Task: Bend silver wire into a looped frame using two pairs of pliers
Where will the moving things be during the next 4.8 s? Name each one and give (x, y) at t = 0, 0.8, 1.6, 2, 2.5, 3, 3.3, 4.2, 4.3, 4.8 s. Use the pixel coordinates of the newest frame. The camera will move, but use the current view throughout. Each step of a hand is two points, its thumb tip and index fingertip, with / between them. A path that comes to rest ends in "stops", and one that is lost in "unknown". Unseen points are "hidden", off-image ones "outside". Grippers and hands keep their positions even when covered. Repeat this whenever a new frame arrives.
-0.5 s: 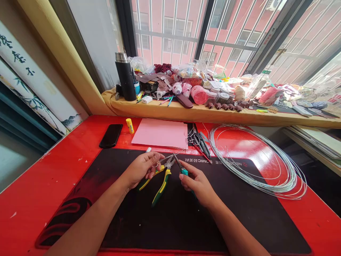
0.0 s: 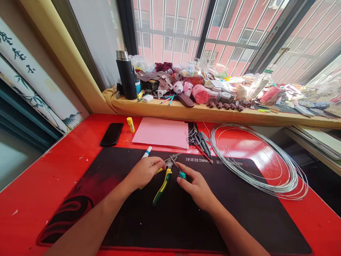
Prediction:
left hand: (166, 161)/(165, 170) (167, 158)/(169, 164) (162, 156)/(163, 163) (162, 160)/(163, 167) (166, 162)/(166, 172) (167, 158)/(170, 162) (162, 154)/(166, 155) (165, 155)/(164, 159) (165, 155)/(164, 159) (164, 156)/(164, 162)

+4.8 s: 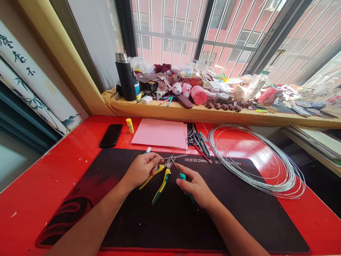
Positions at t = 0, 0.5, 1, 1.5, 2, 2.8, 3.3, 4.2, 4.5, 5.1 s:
looped silver wire piece: (166, 159) (166, 161) (168, 158) (166, 155) (158, 163) (157, 167) (162, 160) (165, 164) (165, 166) (169, 163)
teal-handled needle-nose pliers: (182, 176) (183, 178) (183, 174) (182, 175) (188, 168) (187, 163) (196, 160) stops
left hand: (163, 157)/(163, 162) (160, 159)/(161, 167) (166, 160)/(168, 156) (160, 152)/(163, 152) (159, 152)/(161, 152) (163, 156)/(164, 156) (161, 154)/(160, 153) (160, 152)/(160, 152) stops
right hand: (176, 180)/(171, 164) (177, 184)/(169, 167) (177, 179)/(172, 163) (176, 179)/(171, 164) (181, 169)/(181, 156) (183, 163)/(181, 154) (165, 163)/(161, 164) (165, 166)/(163, 170) (166, 167)/(163, 172) (169, 163)/(165, 168)

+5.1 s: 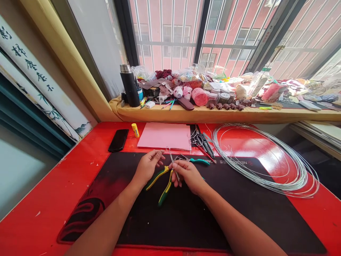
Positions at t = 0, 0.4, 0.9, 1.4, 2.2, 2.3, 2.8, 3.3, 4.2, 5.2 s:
looped silver wire piece: (173, 164) (182, 156) (180, 158) (178, 159) (181, 157) stops
yellow and green pliers: (167, 175) (170, 173) (164, 158) (164, 158) (164, 157) (164, 154) (150, 147) (157, 150) (153, 150) (166, 156)
left hand: (164, 153)/(166, 153) (174, 185)/(173, 161) (168, 167)/(163, 151) (165, 168)/(158, 155) (162, 164)/(158, 152) (163, 163)/(160, 152) (154, 152)/(158, 150) (159, 156)/(165, 154) (159, 156)/(161, 155) (162, 161)/(164, 156)
right hand: (173, 163)/(170, 168) (181, 155)/(178, 159) (178, 157)/(175, 162) stops

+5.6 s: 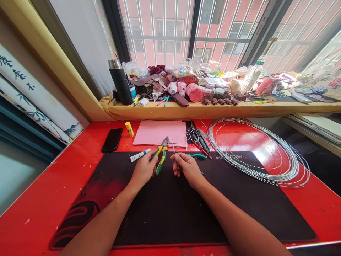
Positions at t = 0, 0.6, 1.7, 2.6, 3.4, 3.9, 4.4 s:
looped silver wire piece: (175, 154) (174, 155) (162, 159) (160, 160) (159, 160) (160, 160) (164, 163)
left hand: (159, 155)/(159, 151) (155, 151)/(155, 148) (160, 150)/(160, 151) (155, 148)/(153, 150) (158, 149)/(156, 145) (162, 153)/(161, 147) (166, 156)/(164, 152)
right hand: (174, 155)/(171, 159) (174, 156)/(171, 160) (164, 166)/(162, 172) (163, 167)/(160, 172) (162, 169)/(161, 173) (162, 169)/(162, 174) (170, 160)/(167, 165)

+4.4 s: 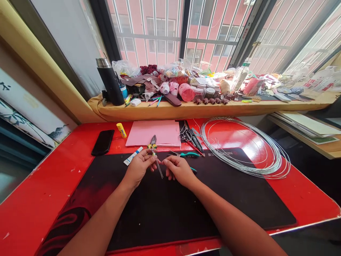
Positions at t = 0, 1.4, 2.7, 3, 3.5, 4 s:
looped silver wire piece: (158, 163) (162, 169) (163, 166) (163, 166) (161, 165) (158, 162)
left hand: (160, 156)/(158, 152) (167, 166)/(167, 167) (167, 164)/(167, 169) (167, 163)/(166, 168) (165, 161)/(166, 164) (161, 158)/(162, 160)
right hand: (163, 160)/(161, 165) (165, 158)/(165, 163) (164, 159)/(164, 162) (165, 159)/(165, 162) (168, 155)/(167, 159) (171, 152)/(169, 157)

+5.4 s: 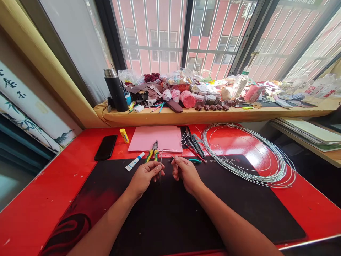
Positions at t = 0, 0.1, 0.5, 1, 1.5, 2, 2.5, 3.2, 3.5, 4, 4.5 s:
looped silver wire piece: (160, 169) (160, 169) (160, 168) (160, 168) (160, 169) (162, 170) (163, 173) (165, 173) (166, 174) (166, 173) (165, 170)
left hand: (164, 165)/(165, 167) (164, 165)/(165, 168) (164, 165)/(165, 167) (164, 164)/(164, 167) (164, 165)/(165, 167) (165, 166)/(165, 169) (168, 168)/(166, 172) (170, 170)/(169, 174) (172, 172)/(170, 175) (171, 170)/(170, 174) (168, 167)/(169, 173)
right hand: (175, 156)/(172, 164) (175, 156)/(172, 163) (176, 155)/(170, 158) (177, 154)/(172, 158) (173, 158)/(166, 161) (166, 166)/(165, 160) (169, 161)/(169, 167) (176, 160)/(175, 166) (176, 162)/(174, 167) (184, 140)/(182, 140) (185, 138)/(182, 138)

